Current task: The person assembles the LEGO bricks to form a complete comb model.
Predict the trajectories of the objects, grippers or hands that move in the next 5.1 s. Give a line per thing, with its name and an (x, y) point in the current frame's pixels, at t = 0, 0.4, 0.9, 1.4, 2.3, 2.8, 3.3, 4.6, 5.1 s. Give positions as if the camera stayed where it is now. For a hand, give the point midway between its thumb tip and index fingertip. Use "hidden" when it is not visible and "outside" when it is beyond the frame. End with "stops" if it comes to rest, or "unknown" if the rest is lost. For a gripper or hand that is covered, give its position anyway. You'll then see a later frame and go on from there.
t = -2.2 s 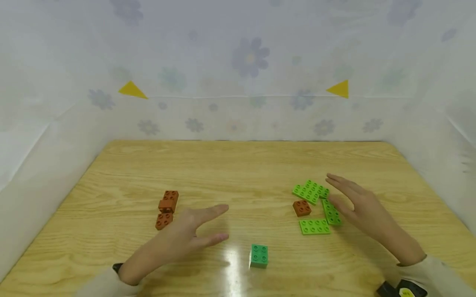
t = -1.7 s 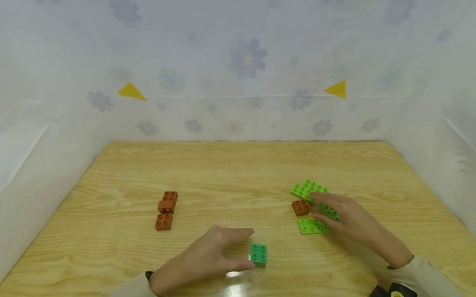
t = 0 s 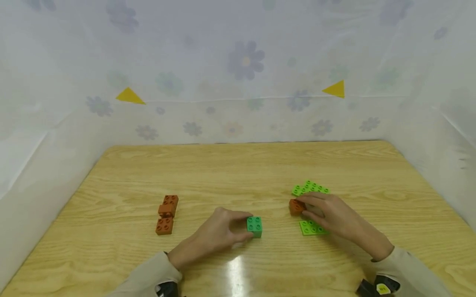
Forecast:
dark green square brick: (254, 227) (254, 215) (253, 215) (255, 220) (257, 224) stops
brown square brick: (297, 207) (290, 202) (273, 206) (259, 211) (256, 213) stops
left hand: (256, 227) (256, 214) (255, 213) (257, 216) (256, 213) (252, 219) (254, 222) (256, 209) (258, 212)
right hand: (300, 207) (295, 204) (278, 207) (264, 213) (260, 217) (261, 217) (261, 218) (285, 212) (330, 210)

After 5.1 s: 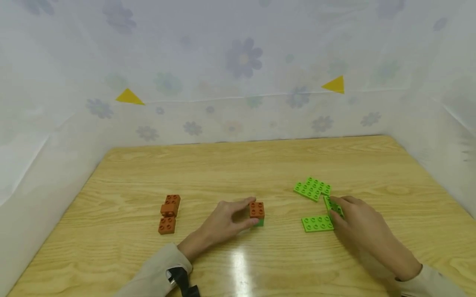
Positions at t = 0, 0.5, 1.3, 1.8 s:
lime green flat plate: (333, 207) (336, 205) (312, 196) (311, 192)
right hand: (331, 206) (337, 205) (315, 200) (315, 197)

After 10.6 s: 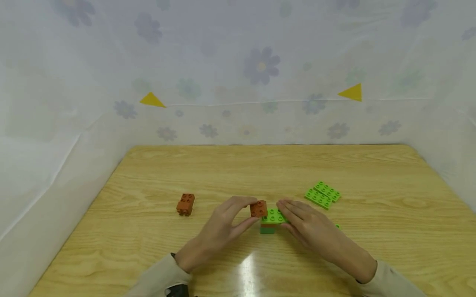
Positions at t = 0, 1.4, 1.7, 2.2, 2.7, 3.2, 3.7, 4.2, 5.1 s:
brown square brick: (259, 209) (268, 213) (267, 213) (268, 213) (268, 212) (268, 212) (265, 216) stops
left hand: (260, 211) (271, 216) (269, 217) (267, 217) (266, 219) (268, 218) (271, 206) (275, 208) unknown
right hand: (281, 214) (277, 220) (276, 219) (276, 218) (276, 218) (276, 218) (276, 217) (281, 218) (328, 233)

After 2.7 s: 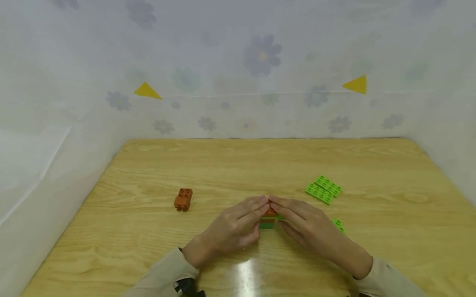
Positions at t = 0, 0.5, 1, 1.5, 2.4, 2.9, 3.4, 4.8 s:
lime green flat plate: (338, 225) (338, 225) (338, 225) (338, 225) (328, 228) (316, 215) (290, 210) (274, 210)
left hand: (266, 216) (269, 215) (271, 203) (275, 204) unknown
right hand: (277, 215) (276, 215) (277, 214) (282, 216) (329, 229) (318, 216) (293, 212) (275, 213)

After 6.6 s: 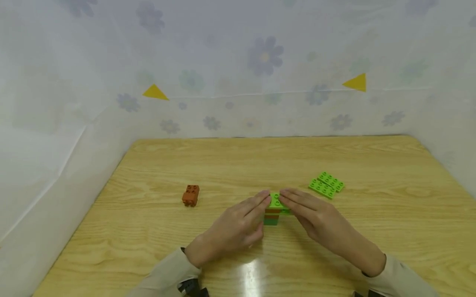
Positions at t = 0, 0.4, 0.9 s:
left hand: (269, 211) (242, 192) (193, 200)

